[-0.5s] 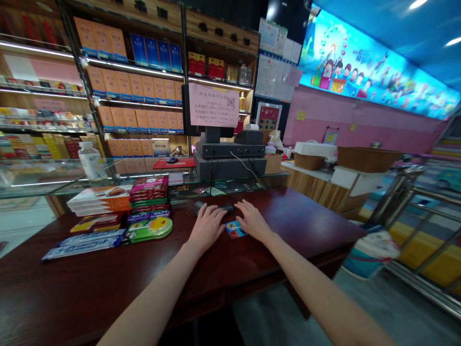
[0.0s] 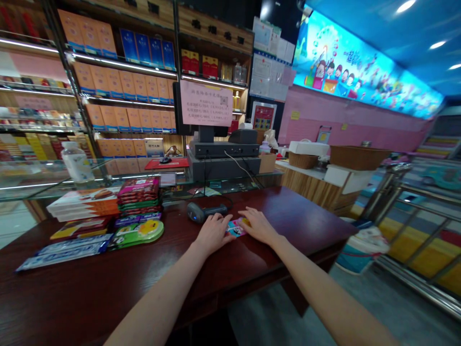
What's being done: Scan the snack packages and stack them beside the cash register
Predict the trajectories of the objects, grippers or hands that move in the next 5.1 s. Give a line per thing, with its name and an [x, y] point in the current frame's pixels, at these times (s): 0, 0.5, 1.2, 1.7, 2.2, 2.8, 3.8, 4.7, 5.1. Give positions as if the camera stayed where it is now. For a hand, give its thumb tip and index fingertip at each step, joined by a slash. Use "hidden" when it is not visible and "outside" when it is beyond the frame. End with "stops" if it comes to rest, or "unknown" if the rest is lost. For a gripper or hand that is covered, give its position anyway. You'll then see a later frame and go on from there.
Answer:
pink and blue candy pack with yellow duck: [237, 228] [238, 223] [204, 207] [165, 206] [146, 208] [146, 205] [146, 206] [137, 202] [135, 202]
left hand: [235, 236]/[232, 216] [234, 236]/[232, 215] [200, 220]/[198, 196] [164, 222]/[163, 202] [144, 226]/[142, 204] [140, 223]/[138, 204] [147, 224]/[133, 196] [136, 220]/[128, 199] [133, 220]/[125, 199]
right hand: [240, 223]/[237, 213] [241, 223]/[240, 208] [213, 210]/[213, 193] [178, 211]/[180, 191] [171, 220]/[169, 193] [169, 217]/[170, 200] [176, 203]/[175, 207] [187, 197]/[185, 192] [211, 211]/[201, 198]

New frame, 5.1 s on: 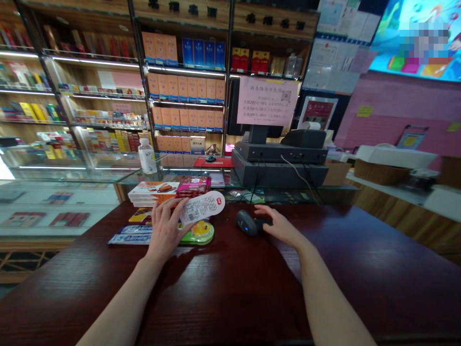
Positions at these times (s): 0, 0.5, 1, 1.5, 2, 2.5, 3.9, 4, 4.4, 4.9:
pink and blue candy pack with yellow duck: [202, 207] [197, 207] [198, 209] [200, 212] [200, 212] [199, 211] [207, 214] [209, 215] [209, 216] [201, 212]
black handheld barcode scanner: [255, 225] [253, 226] [238, 226] [222, 239] [223, 239] [242, 227] [261, 226] stops
left hand: [191, 220]/[187, 199] [188, 219]/[185, 198] [188, 222]/[186, 200] [189, 223]/[187, 202] [188, 222]/[188, 202] [188, 223]/[187, 201] [194, 225]/[194, 204] [195, 226]/[195, 204] [194, 225]/[195, 205] [186, 221]/[186, 199]
right hand: [266, 225]/[254, 207] [261, 232]/[251, 213] [247, 233]/[239, 213] [235, 244]/[222, 222] [233, 246]/[222, 221] [250, 235]/[241, 212] [245, 210]/[242, 197] [239, 209]/[236, 196] [229, 212]/[222, 207] [220, 212]/[217, 207]

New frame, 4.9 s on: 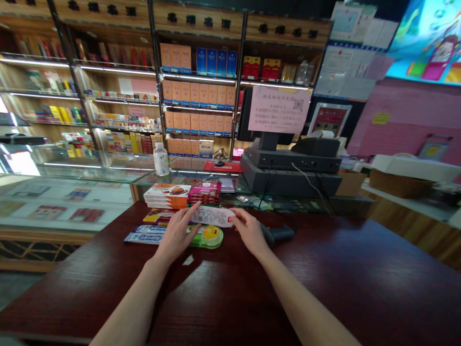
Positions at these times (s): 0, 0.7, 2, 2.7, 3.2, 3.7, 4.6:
pink and blue candy pack with yellow duck: [212, 216] [205, 224] [202, 231] [207, 229] stops
left hand: [198, 224]/[199, 203] [187, 222]/[187, 221] [186, 224]/[185, 220] [193, 218]/[194, 207] [211, 222]/[218, 216] [212, 228]/[220, 220] [211, 226]/[219, 220]
right hand: [231, 217]/[228, 211] [222, 233]/[218, 222] [220, 238]/[217, 219] [230, 229]/[220, 215] [239, 226]/[226, 213] [240, 209]/[233, 202] [257, 196]/[240, 184]

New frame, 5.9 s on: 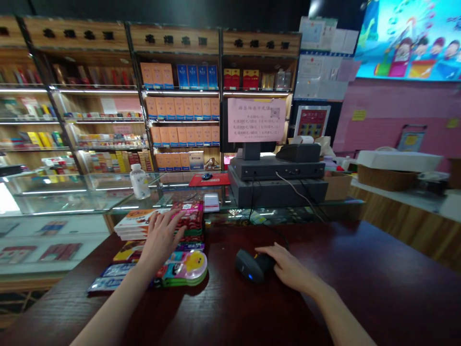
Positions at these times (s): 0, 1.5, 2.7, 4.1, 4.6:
magenta and dark red snack packet: [187, 210] [187, 211] [211, 209] [234, 230] [234, 230]
left hand: [183, 226]/[185, 213] [172, 213]/[174, 205] [195, 218]/[196, 205] [218, 233]/[216, 228] [219, 232]/[213, 221]
right hand: [278, 267]/[255, 251] [207, 221]/[197, 208] [230, 224]/[223, 210] [254, 231]/[251, 232] [250, 228]/[249, 229]

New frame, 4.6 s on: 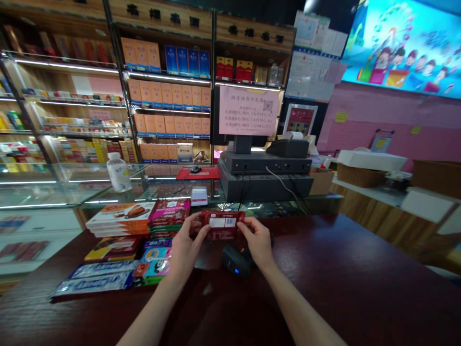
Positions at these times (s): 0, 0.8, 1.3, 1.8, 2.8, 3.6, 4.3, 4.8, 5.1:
black handheld barcode scanner: [242, 259] [242, 259] [242, 259] [242, 259] [235, 265] [216, 249] [221, 248] [213, 280] [205, 282]
magenta and dark red snack packet: [222, 225] [220, 230] [218, 232] [213, 230] [192, 221] [183, 218] [184, 219] [186, 219] [189, 221]
left hand: [207, 227]/[200, 215] [209, 239]/[208, 210] [207, 244]/[209, 213] [201, 240]/[204, 212] [182, 234]/[185, 207] [172, 232]/[175, 206] [173, 232]/[175, 207] [176, 232]/[177, 206] [178, 233]/[180, 206]
right hand: [239, 222]/[238, 223] [234, 225]/[232, 225] [231, 228]/[230, 228] [236, 230]/[233, 219] [254, 271]/[235, 247] [224, 263]/[218, 227] [229, 262]/[223, 227] [225, 289]/[210, 255] [216, 294]/[203, 260]

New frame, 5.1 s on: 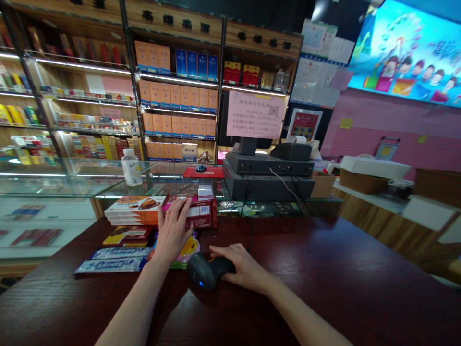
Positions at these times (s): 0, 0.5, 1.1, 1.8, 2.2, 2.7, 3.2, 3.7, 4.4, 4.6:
magenta and dark red snack packet: [198, 213] [203, 217] [209, 220] [217, 218] [232, 218] [243, 218] [235, 220] [263, 222] [284, 225] [284, 225]
left hand: [187, 224]/[191, 200] [191, 226]/[197, 202] [197, 229]/[202, 205] [200, 220]/[198, 213] [213, 219]/[211, 217] [222, 221]/[225, 223] [214, 227]/[219, 230] [248, 226]/[250, 229] [272, 224]/[274, 229] [272, 224]/[273, 228]
right hand: [221, 280]/[210, 249] [230, 227]/[226, 219] [224, 218]/[221, 220] [234, 216]/[231, 218] [249, 218]/[246, 221] [266, 218]/[257, 214] [250, 234]/[247, 215] [278, 234]/[273, 217] [297, 234]/[290, 222] [297, 234]/[290, 223]

